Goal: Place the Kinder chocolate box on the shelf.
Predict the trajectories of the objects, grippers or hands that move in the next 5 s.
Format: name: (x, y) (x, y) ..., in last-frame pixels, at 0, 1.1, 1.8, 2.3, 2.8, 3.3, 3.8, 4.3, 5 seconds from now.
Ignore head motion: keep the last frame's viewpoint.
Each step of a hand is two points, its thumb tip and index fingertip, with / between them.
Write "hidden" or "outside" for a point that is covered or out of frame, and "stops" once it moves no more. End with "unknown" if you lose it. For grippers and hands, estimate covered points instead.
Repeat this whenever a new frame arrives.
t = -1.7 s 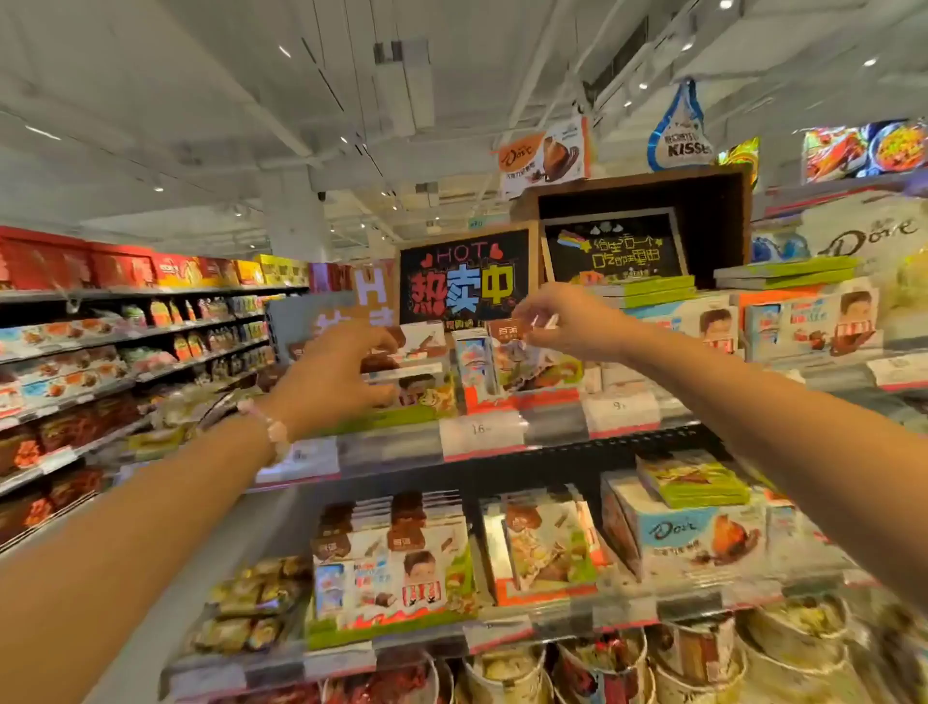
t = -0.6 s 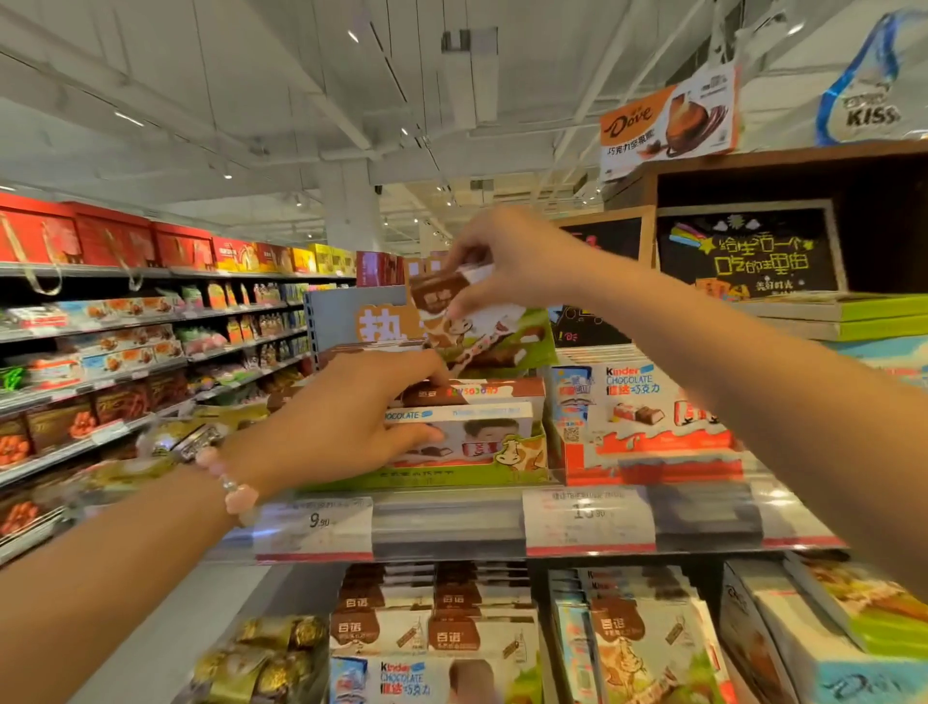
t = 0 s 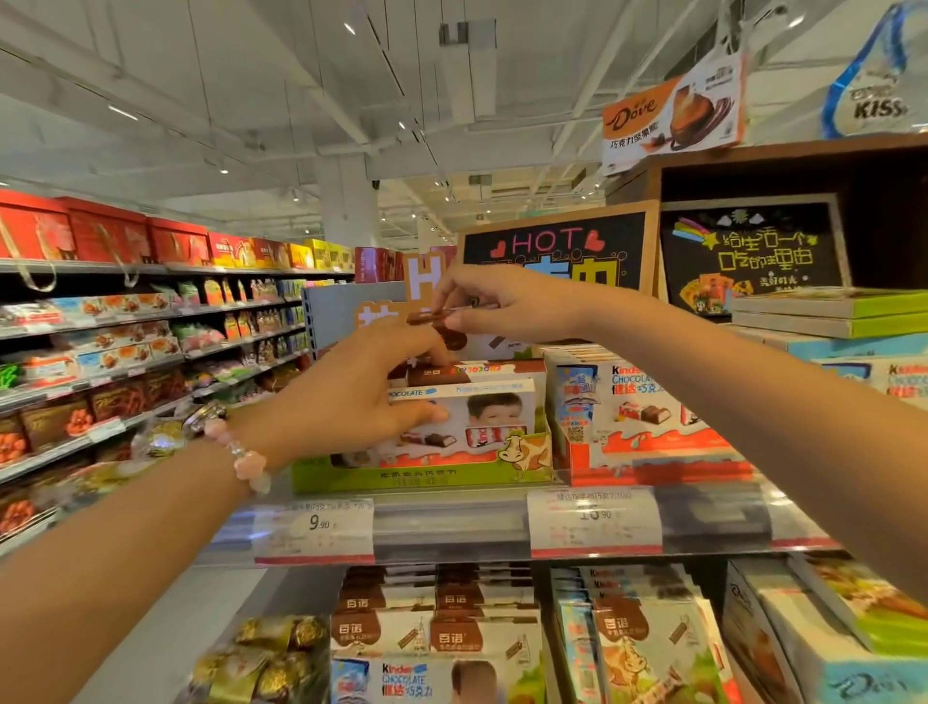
Kinder chocolate box: (439, 427) (423, 432) (461, 353) (557, 247) (689, 304) (648, 396) (645, 372) (648, 390) (666, 422)
Kinder chocolate box: hidden hidden hidden (452, 354) (454, 281) (578, 253) (714, 243) (743, 274) (659, 356)
left hand: (449, 408)/(457, 366) (459, 382)/(469, 361) unknown
right hand: (448, 315)/(433, 310) (461, 423)/(453, 363) (512, 327)/(510, 285) (618, 227)/(624, 181) (732, 283)/(718, 253) (671, 363)/(666, 343) (683, 345)/(672, 331) (693, 360)/(659, 325) (751, 307)/(715, 292)

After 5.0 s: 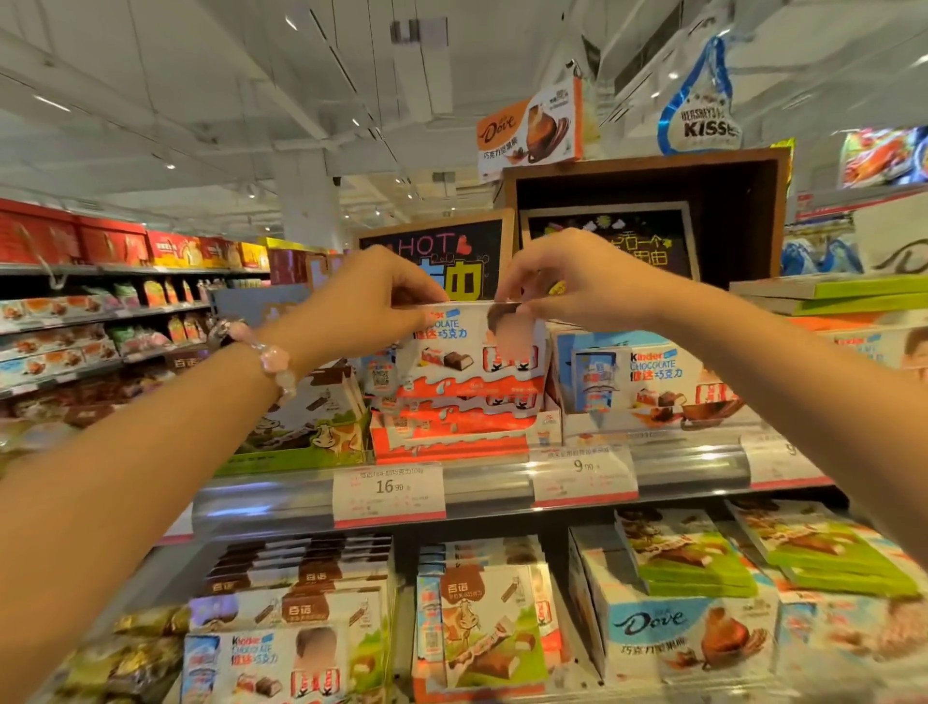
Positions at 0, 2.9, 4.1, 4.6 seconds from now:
Kinder chocolate box: (452, 350) (467, 387) stops
stack of green and white chocolate packs: (838, 293) (797, 266) (245, 286) (118, 335)
stack of green and white chocolate packs: hidden (629, 286) (52, 405) (104, 481)
left hand: (438, 317)/(451, 301) (624, 258)/(619, 270) (44, 409)/(99, 350) (110, 477)/(108, 449)
right hand: (519, 307)/(491, 295) (784, 247)/(778, 253) (296, 290)/(283, 219) (178, 321)/(168, 266)

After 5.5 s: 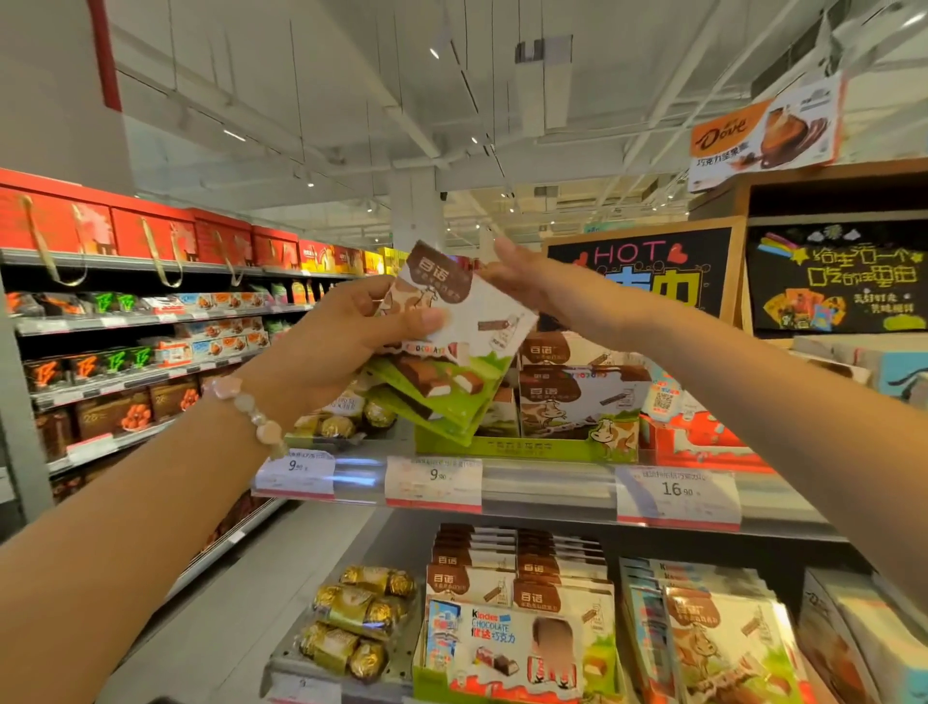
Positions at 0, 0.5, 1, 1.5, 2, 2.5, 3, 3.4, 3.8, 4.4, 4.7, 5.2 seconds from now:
stack of green and white chocolate packs: (444, 341) (511, 215) (497, 242) (473, 305) (474, 330) hidden hidden hidden hidden hidden hidden hidden
Kinder chocolate box: outside outside outside outside outside outside outside outside outside (787, 338) (667, 406) (669, 404)
Kinder chocolate box: outside outside outside outside outside outside outside outside outside outside (902, 214) (787, 226)
left hand: (440, 319)/(448, 306) (454, 435)/(443, 310) (456, 396)/(461, 337) (456, 378)/(448, 315) (457, 391)/(475, 304) (550, 290)/(540, 274) outside outside outside outside (789, 391)/(768, 385) (766, 382)/(765, 378)
right hand: (490, 253)/(451, 285) (525, 219)/(525, 178) (509, 245)/(512, 209) (490, 311)/(458, 276) (476, 297)/(465, 298) (667, 263)/(651, 267) outside outside outside outside outside (882, 166)/(894, 161)

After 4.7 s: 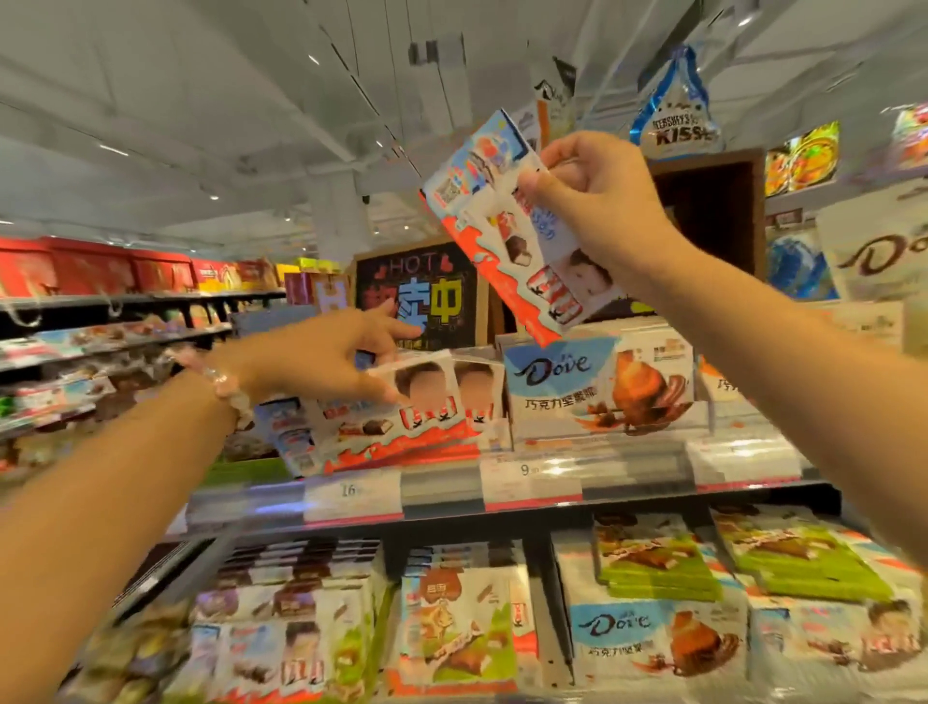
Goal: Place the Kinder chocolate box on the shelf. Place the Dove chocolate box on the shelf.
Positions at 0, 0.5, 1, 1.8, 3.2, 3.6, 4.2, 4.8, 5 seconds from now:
Kinder chocolate box: (365, 414) (352, 412) (361, 410) (359, 411) (415, 397) (413, 394) (405, 398) (392, 399) (392, 399)
Kinder chocolate box: (519, 232) (411, 253) (404, 325) (388, 325) (412, 331) hidden hidden hidden hidden
orange Dove chocolate box: (754, 370) (754, 370) (754, 370) (754, 370) (754, 370) (754, 370) (754, 370) (754, 370) (791, 364)
left hand: (406, 396)/(392, 392) (398, 389)/(383, 387) (397, 384)/(398, 375) (389, 377)/(385, 375) (375, 382)/(364, 307) (377, 376)/(377, 340) (382, 376)/(384, 330) (633, 359)/(612, 326) (630, 376)/(613, 339)
right hand: (521, 172)/(533, 172) (446, 201)/(461, 196) (388, 309)/(395, 294) (382, 378)/(357, 323) (453, 336)/(421, 302) (449, 351)/(426, 349) (448, 321)/(429, 315) (723, 335)/(704, 310) (760, 369)/(717, 316)

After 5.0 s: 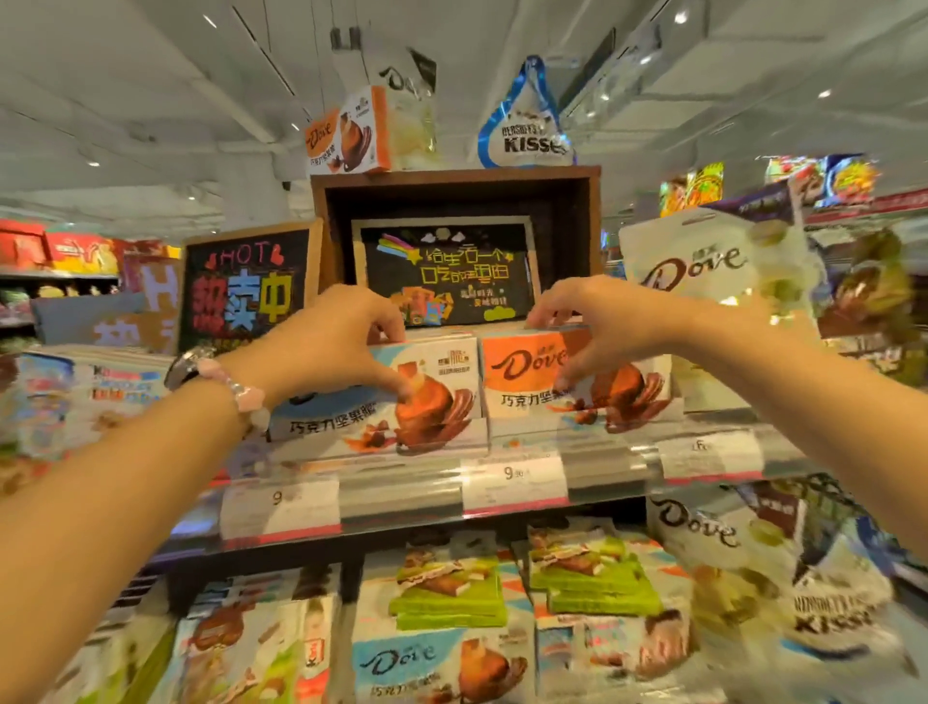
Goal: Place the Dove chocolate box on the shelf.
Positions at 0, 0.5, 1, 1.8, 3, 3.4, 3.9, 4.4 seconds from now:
blue Dove chocolate box: (380, 398) (373, 331) (257, 355) (204, 378) (570, 336) (610, 333) (591, 370) (579, 375)
orange Dove chocolate box: (577, 380) (588, 305) (444, 333) (392, 401) stops
left hand: (420, 391)/(407, 351) (403, 316)/(384, 270) (302, 339)/(296, 293) (236, 348)/(250, 316) (512, 316)/(501, 305) (466, 371)/(443, 299) (438, 379)/(434, 345) (440, 377)/(439, 342)
right hand: (551, 385)/(522, 329) (551, 300)/(521, 254) (397, 301)/(367, 287) (364, 362)/(343, 330) (553, 301)/(515, 248) (583, 306)/(550, 272) (572, 341)/(538, 313) (533, 312)/(518, 319)

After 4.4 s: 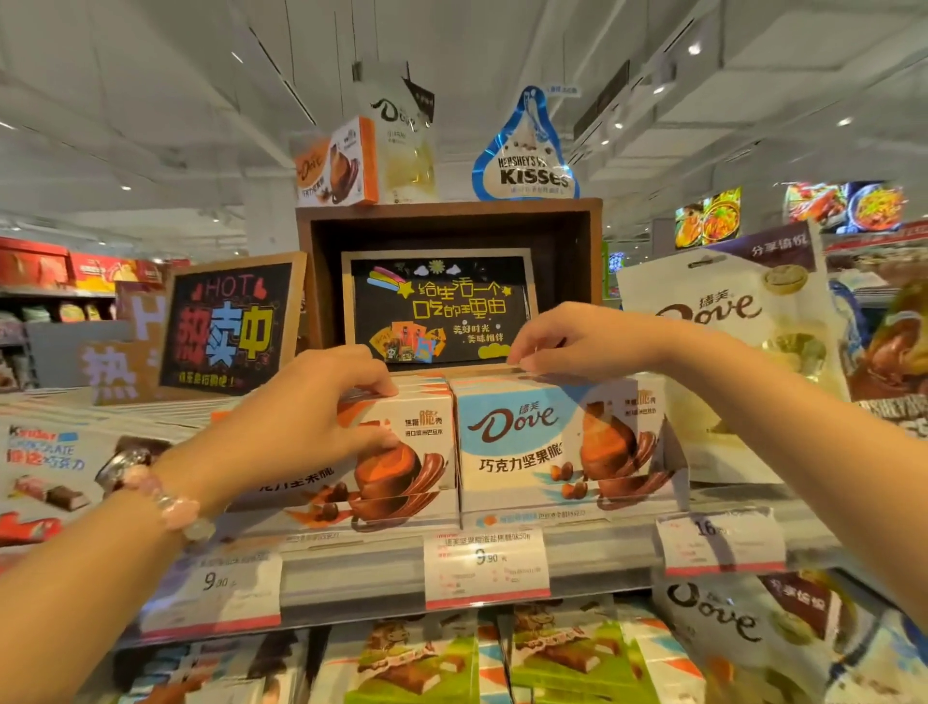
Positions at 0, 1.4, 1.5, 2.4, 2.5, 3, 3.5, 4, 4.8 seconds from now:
orange Dove chocolate box: hidden (531, 279) (535, 279) (497, 318) (476, 325) (352, 345) (337, 369) hidden hidden
blue Dove chocolate box: hidden hidden hidden (298, 295) (290, 282) (200, 272) (203, 281) (234, 300) (450, 276)
left hand: (403, 436)/(405, 395) (412, 443)/(388, 408) (423, 424)/(386, 402) (299, 235)/(301, 251) (280, 229)/(286, 235) (161, 215)/(182, 208) (154, 208)/(183, 211) (201, 222)/(233, 231) (381, 301)/(379, 253)
right hand: (516, 361)/(502, 367) (524, 224)/(527, 225) (528, 224)/(531, 225) (447, 268)/(462, 259) (421, 280)/(437, 269) (333, 312)/(325, 299) (346, 360)/(329, 340) (367, 375)/(334, 387) (539, 246)/(522, 185)

